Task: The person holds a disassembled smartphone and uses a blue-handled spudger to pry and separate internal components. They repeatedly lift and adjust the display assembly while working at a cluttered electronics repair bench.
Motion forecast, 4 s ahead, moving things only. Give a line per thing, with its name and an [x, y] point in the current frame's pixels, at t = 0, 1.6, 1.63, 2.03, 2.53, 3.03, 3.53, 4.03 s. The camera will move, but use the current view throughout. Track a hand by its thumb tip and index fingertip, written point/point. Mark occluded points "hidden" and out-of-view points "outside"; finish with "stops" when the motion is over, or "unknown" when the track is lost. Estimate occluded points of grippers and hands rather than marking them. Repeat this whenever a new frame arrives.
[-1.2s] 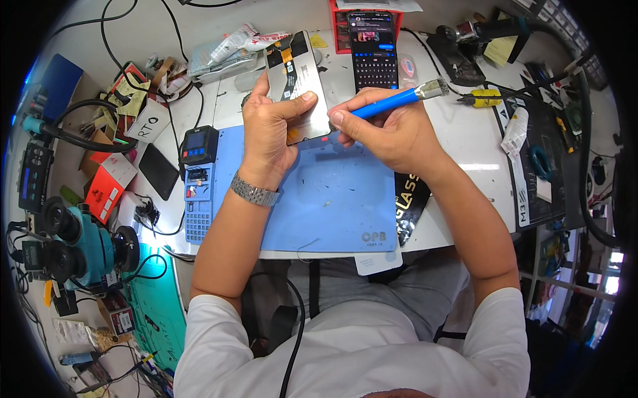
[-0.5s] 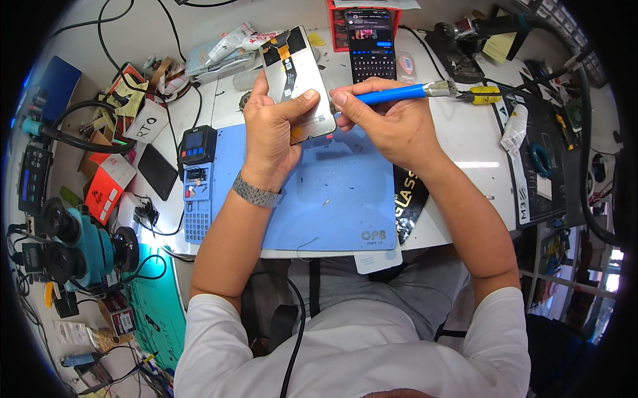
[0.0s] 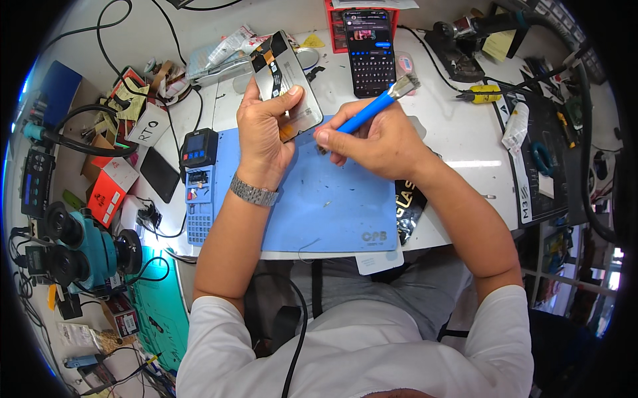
blue-handled spudger brush: [369, 111] [422, 75] [417, 77] [393, 89] [400, 81] [397, 83] [380, 100] [387, 96]
left hand: [297, 88]/[282, 65] [320, 94]/[283, 65] stops
right hand: [324, 132]/[328, 134] [383, 57]/[369, 75] [379, 59]/[367, 72] [351, 100]/[350, 93] [357, 102]/[353, 95] [356, 105]/[351, 98] [343, 111]/[343, 105] [344, 109]/[344, 106]

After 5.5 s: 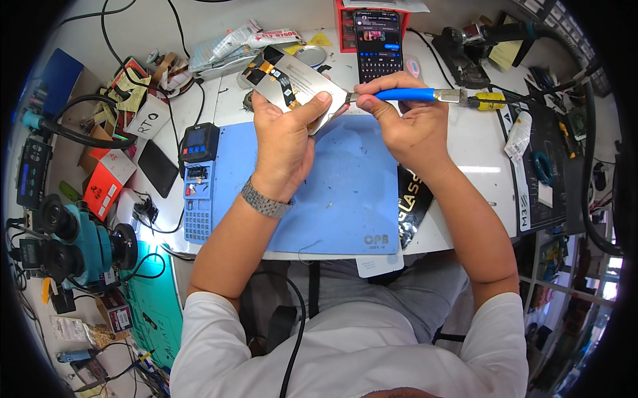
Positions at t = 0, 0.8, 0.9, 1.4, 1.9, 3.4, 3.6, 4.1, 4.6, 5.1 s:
silver phone display assembly with flex cable: [293, 89] [293, 87] [289, 89] [288, 85] [292, 86] [281, 81] stops
blue-handled spudger brush: [409, 95] [407, 96] [399, 103] [406, 92] [404, 88] [383, 112] [389, 112] [390, 110] stops
left hand: [328, 95]/[294, 67] [326, 95]/[291, 69] [325, 95]/[290, 69] [322, 91]/[286, 68] [325, 94]/[290, 67] [313, 89]/[281, 63] [312, 89]/[281, 63] [315, 89]/[275, 65] stops
right hand: [356, 104]/[359, 100] [355, 105]/[357, 100] [350, 110]/[353, 105] [357, 100]/[360, 97] [354, 103]/[357, 99] [348, 104]/[346, 88] [354, 102]/[351, 88] stops

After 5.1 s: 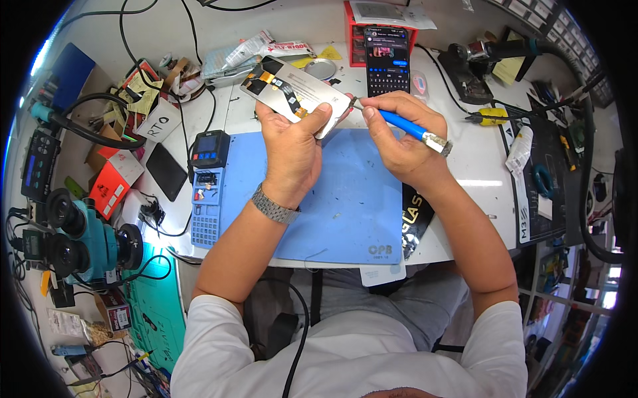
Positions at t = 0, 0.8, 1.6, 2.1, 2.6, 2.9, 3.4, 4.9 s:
silver phone display assembly with flex cable: [295, 96] [296, 95] [297, 95] [296, 96] [297, 97] [296, 96] [296, 93] [309, 79]
blue-handled spudger brush: [402, 123] [404, 125] [405, 123] [392, 136] [403, 126] [404, 123] [415, 115] [407, 115]
left hand: [328, 105]/[291, 80] [326, 104]/[295, 77] [331, 108]/[292, 78] [329, 107]/[293, 78] [331, 108]/[294, 79] [330, 107]/[292, 79] [327, 102]/[289, 79] [359, 122]/[301, 73]
right hand: [366, 117]/[363, 107] [364, 119]/[362, 112] [366, 117]/[364, 111] [360, 122]/[358, 116] [363, 117]/[362, 113] [365, 115]/[363, 113] [387, 97]/[373, 102] [372, 118]/[384, 127]

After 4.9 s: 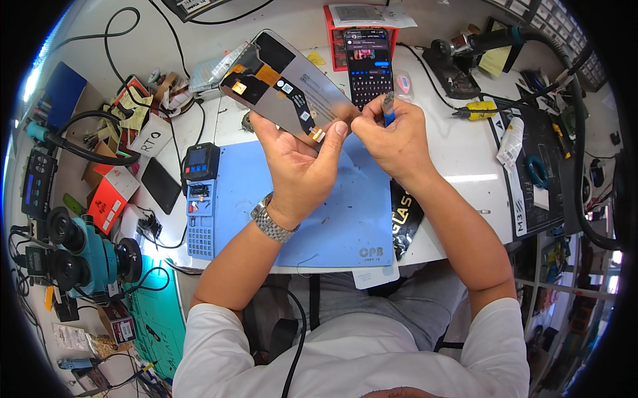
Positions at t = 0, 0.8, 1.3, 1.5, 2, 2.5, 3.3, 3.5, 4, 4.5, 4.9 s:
silver phone display assembly with flex cable: [287, 89] [295, 98] [289, 100] [283, 102] [283, 87] [282, 92] [285, 90] [291, 86] [297, 93] [297, 96] [296, 100]
blue-handled spudger brush: [389, 116] [393, 115] [393, 109] [401, 98] [378, 119] [386, 116] [387, 114] [392, 111] [394, 111] [395, 112] [408, 102]
left hand: [340, 127]/[279, 83] [336, 122]/[288, 84] [319, 112]/[283, 89] [311, 109]/[277, 88] [336, 126]/[278, 82] [324, 116]/[271, 78] [336, 120]/[276, 79] [342, 129]/[283, 83] [344, 133]/[286, 83] [341, 128]/[291, 85] [333, 126]/[289, 83]
right hand: [354, 121]/[367, 130] [356, 120]/[367, 127] [369, 95]/[361, 102] [389, 75]/[373, 82] [354, 125]/[359, 120] [355, 119]/[358, 120] [354, 115]/[359, 119] [361, 112]/[367, 122] [364, 116]/[375, 124] [363, 117]/[377, 125] [374, 104]/[383, 113]

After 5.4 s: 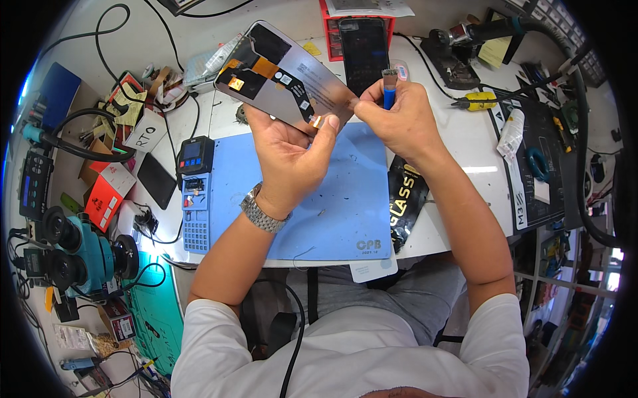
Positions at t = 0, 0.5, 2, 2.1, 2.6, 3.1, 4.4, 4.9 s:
silver phone display assembly with flex cable: [286, 80] [282, 81] [279, 100] stops
blue-handled spudger brush: [389, 99] [394, 94] [379, 114] [382, 110] [382, 109] [377, 114] [384, 107] [390, 101]
left hand: [332, 121]/[275, 73] [329, 112]/[273, 70] [297, 106]/[277, 82] stops
right hand: [358, 106]/[365, 112] [361, 97]/[365, 106] [347, 106]/[351, 103] [348, 104]/[352, 102] [349, 101]/[353, 98] [348, 103]/[351, 100] [351, 99]/[354, 96] [354, 96]/[357, 92]

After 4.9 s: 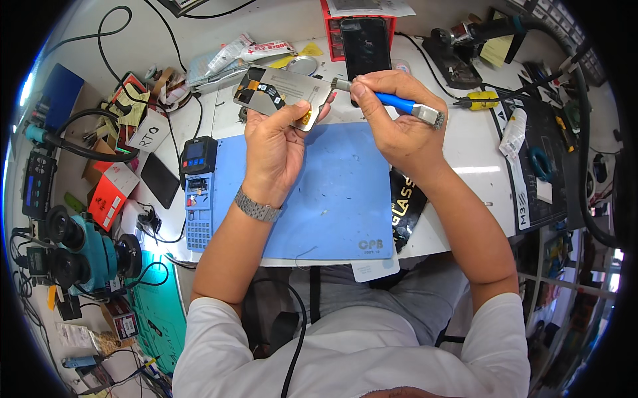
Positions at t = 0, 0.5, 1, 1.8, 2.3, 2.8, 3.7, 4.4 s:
silver phone display assembly with flex cable: [283, 96] [277, 92] [279, 82] [288, 88] [284, 88] [286, 95] [284, 86] [289, 87]
blue-handled spudger brush: [391, 100] [383, 106] [379, 110] [386, 109] [395, 101] [396, 93] [387, 105] [388, 104]
left hand: [302, 102]/[288, 77] [300, 99]/[275, 77] [322, 107]/[267, 71] [343, 125]/[299, 92] [322, 107]/[284, 77] [303, 102]/[292, 80] [328, 115]/[283, 81] [340, 122]/[295, 87]
right hand: [355, 96]/[358, 92] [353, 99]/[347, 94] [347, 103]/[351, 112] [356, 108]/[366, 117] [365, 100]/[375, 110] [370, 85]/[364, 88] [357, 106]/[363, 110] [359, 109]/[369, 111]

